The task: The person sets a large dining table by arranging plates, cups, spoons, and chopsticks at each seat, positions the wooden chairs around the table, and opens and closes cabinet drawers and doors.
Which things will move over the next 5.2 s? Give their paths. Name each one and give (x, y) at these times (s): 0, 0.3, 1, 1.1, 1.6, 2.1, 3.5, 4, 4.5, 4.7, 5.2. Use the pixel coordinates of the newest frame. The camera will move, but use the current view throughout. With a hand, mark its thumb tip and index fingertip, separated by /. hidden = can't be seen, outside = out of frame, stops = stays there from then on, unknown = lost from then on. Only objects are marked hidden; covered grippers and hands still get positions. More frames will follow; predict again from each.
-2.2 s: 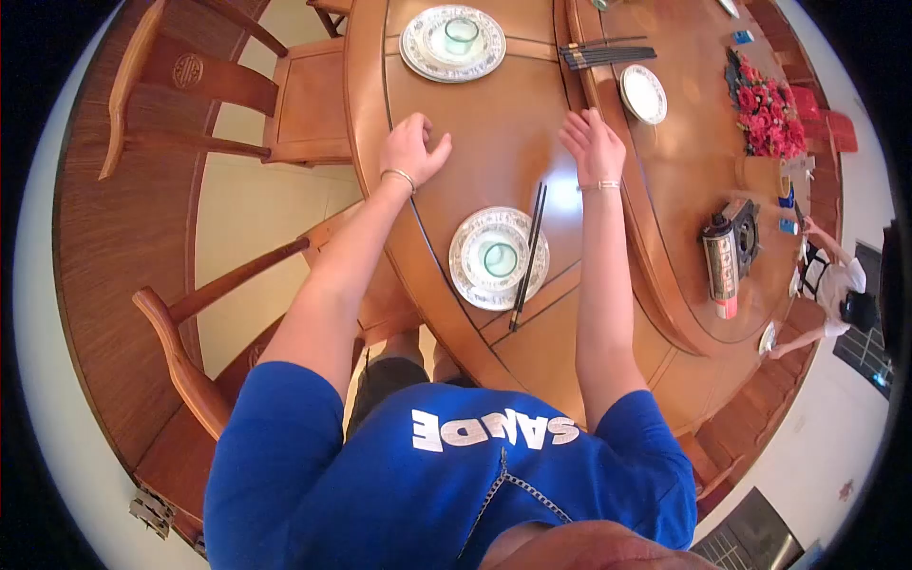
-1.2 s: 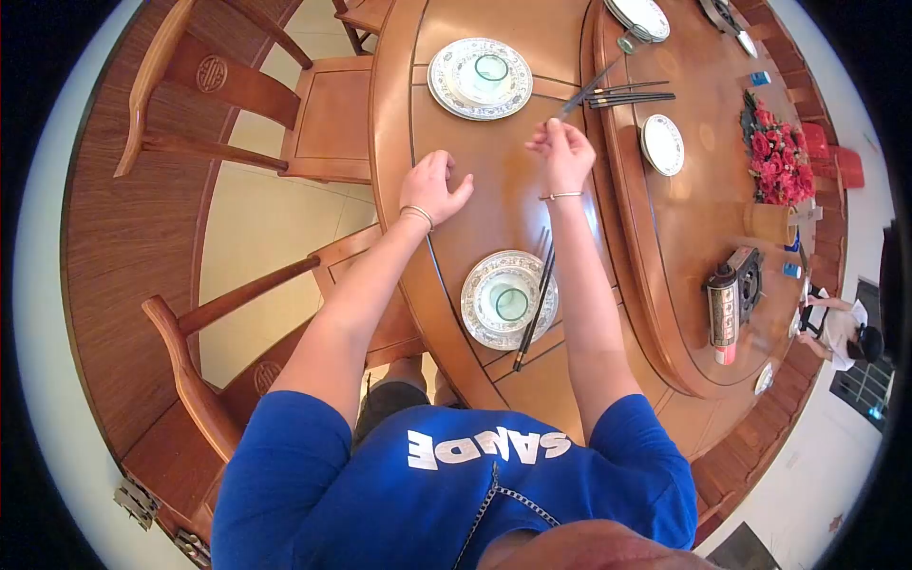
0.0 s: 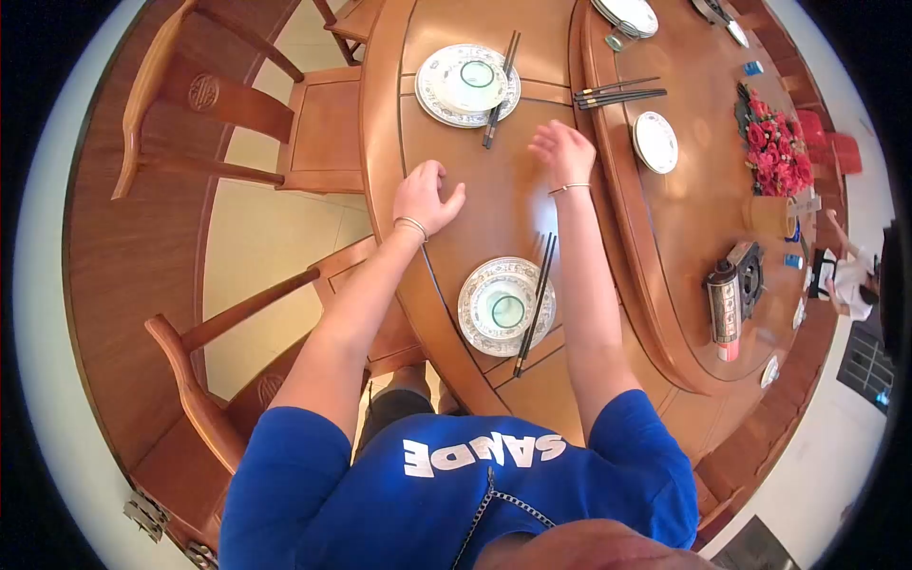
left hand: (458, 188)/(441, 180) (459, 188)/(441, 179) (458, 189)/(441, 180) (458, 188)/(441, 179) (459, 188)/(441, 179) (460, 187)/(441, 179) (296, 549)/(279, 524) (167, 528)/(152, 514) (108, 428)/(101, 413) (86, 361)/(81, 342) (71, 168)/(76, 154)
right hand: (556, 122)/(549, 125) (663, 152)/(646, 169) (660, 165)/(651, 174) (659, 163)/(652, 174) (652, 155)/(643, 176) (595, 238)/(591, 253) (537, 450)/(533, 447) (417, 494)/(415, 490) (187, 515)/(198, 506) (133, 421)/(148, 418) (98, 103)/(110, 106)

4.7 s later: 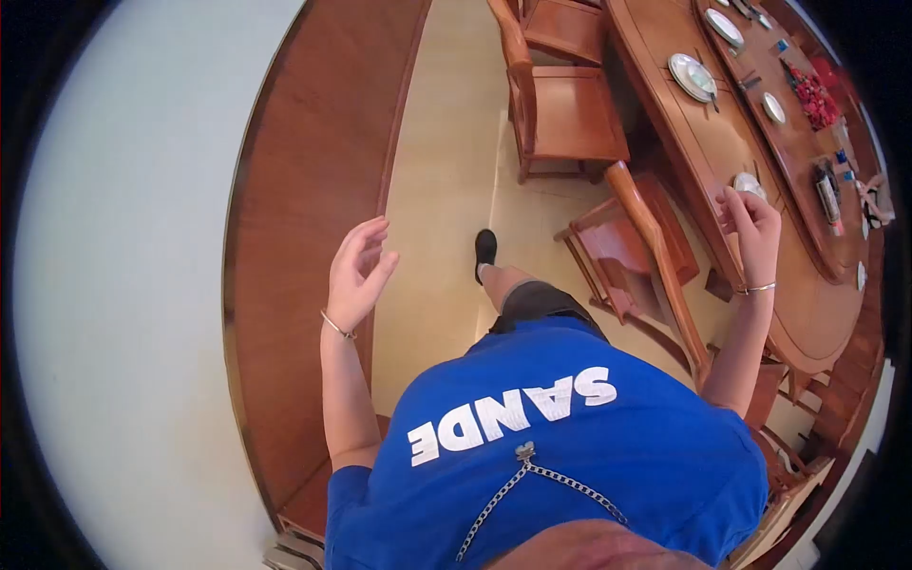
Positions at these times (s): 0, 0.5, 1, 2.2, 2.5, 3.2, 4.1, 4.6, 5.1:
left hand: (394, 254)/(385, 223) (341, 40)/(343, 34) outside outside outside outside outside outside outside
right hand: (731, 191)/(723, 202) outside outside outside outside outside outside outside outside

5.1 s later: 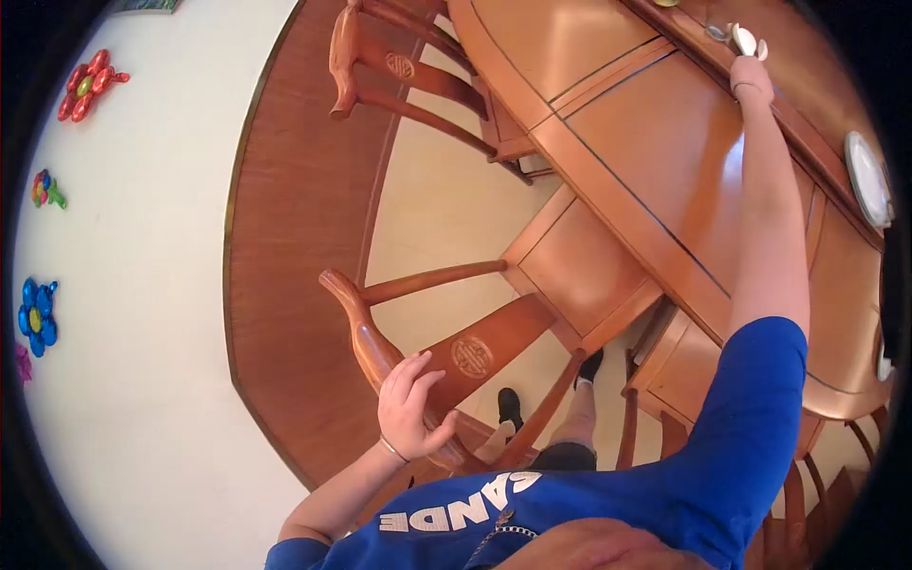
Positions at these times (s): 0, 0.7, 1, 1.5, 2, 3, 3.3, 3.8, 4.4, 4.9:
stack of white soup spoons: (747, 44) (790, 104) (784, 124) outside outside hidden hidden hidden hidden hidden
left hand: (452, 410)/(439, 375) (450, 414)/(435, 378) (450, 415)/(427, 375) outside outside unknown
right hand: (742, 60)/(745, 66) (777, 126)/(771, 130) (758, 178)/(762, 202) outside outside outside unknown

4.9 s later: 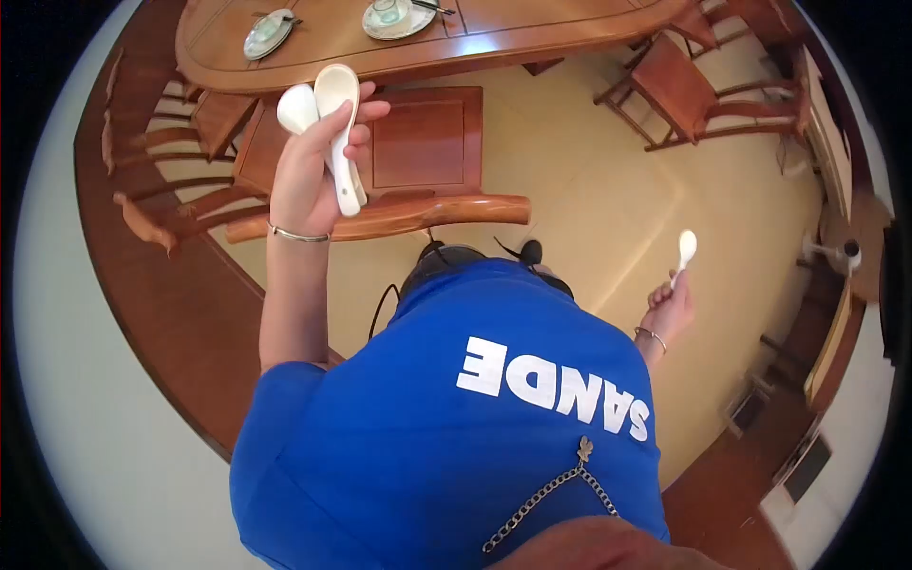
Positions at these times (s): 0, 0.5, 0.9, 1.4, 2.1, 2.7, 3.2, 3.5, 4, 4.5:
stack of white soup spoons: (328, 124) (394, 260) (394, 125) (407, 82) (407, 40) (400, 40) (399, 43) (398, 39) (383, 37) (320, 5)
white soup spoon: (684, 254) (602, 44) (502, 1) outside (412, 1) (412, 4) outside (398, 5) (407, 7) (407, 7)
left hand: (348, 105)/(365, 88) (386, 240)/(386, 212) (391, 105)/(389, 95) (402, 67)/(400, 68) (404, 30)/(407, 36) (404, 24)/(403, 35) (404, 27)/(404, 37) (405, 22)/(404, 33) (391, 22)/(389, 32) outside
right hand: (687, 273)/(672, 272) (627, 63)/(626, 75) (530, 0)/(535, 12) outside outside outside outside outside outside outside

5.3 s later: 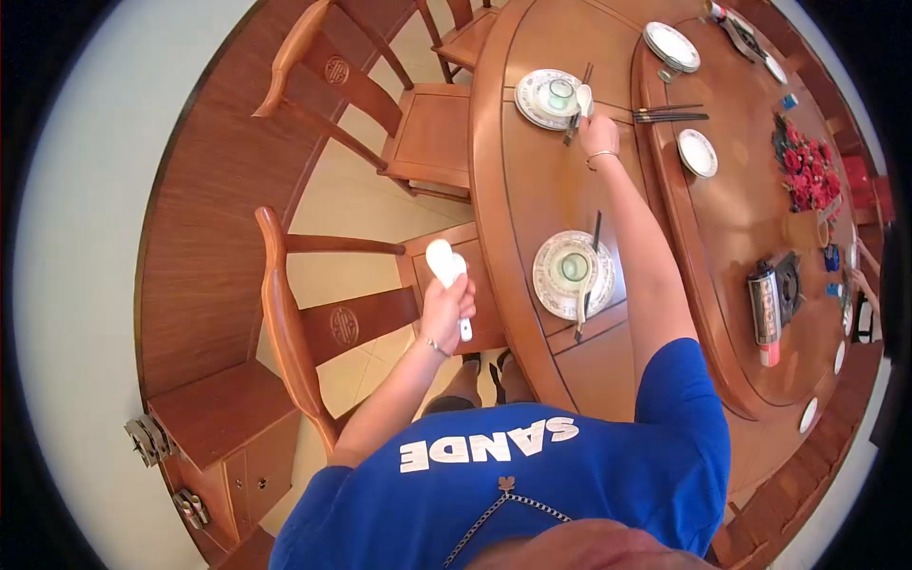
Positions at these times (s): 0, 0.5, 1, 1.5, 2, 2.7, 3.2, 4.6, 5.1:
stack of white soup spoons: (447, 274) (406, 308) (311, 370) (300, 502) (231, 507) (189, 492) (583, 282) hidden hidden
white soup spoon: (584, 101) (575, 108) hidden hidden hidden hidden (423, 177) hidden hidden
left hand: (464, 276)/(465, 272) (423, 314)/(425, 305) (320, 394)/(327, 360) (309, 512)/(289, 489) (231, 512)/(225, 497) (185, 507)/(186, 478) (195, 447)/(195, 435) (271, 510)/(276, 507) (287, 546)/(289, 543)
right hand: (581, 117)/(588, 125) (557, 118)/(569, 132) (422, 310)/(424, 294) (332, 509)/(327, 493) (262, 510)/(258, 504) (209, 509)/(215, 510) (558, 290)/(550, 296) (312, 375)/(340, 330) (164, 512)/(168, 505)

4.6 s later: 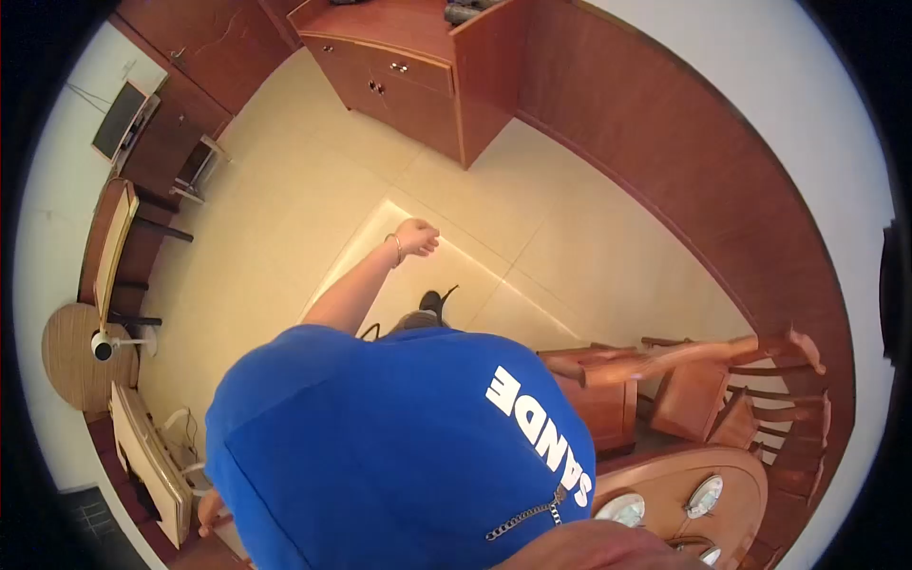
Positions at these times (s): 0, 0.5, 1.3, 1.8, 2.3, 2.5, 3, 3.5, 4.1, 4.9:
wooden drawer with metal handle: (402, 68) (402, 68) (402, 68) (397, 61) (394, 39) (395, 48) (407, 52) stops
left hand: (438, 231)/(437, 237) (332, 193)/(336, 197) (286, 146)/(290, 149) (260, 146)/(263, 150) (248, 112)/(251, 115) (229, 129)/(232, 133) (222, 152)/(225, 157) (222, 132)/(225, 135) (215, 117)/(218, 121) (207, 116)/(208, 121)
right hand: (707, 553)/(704, 543) (654, 173)/(638, 172) (392, 58)/(393, 66) (389, 57)/(393, 57) (384, 34)/(390, 33) (383, 45)/(388, 44) (384, 47)/(386, 51) (316, 39)/(317, 43) (308, 43)/(311, 43) (303, 42)/(310, 42)

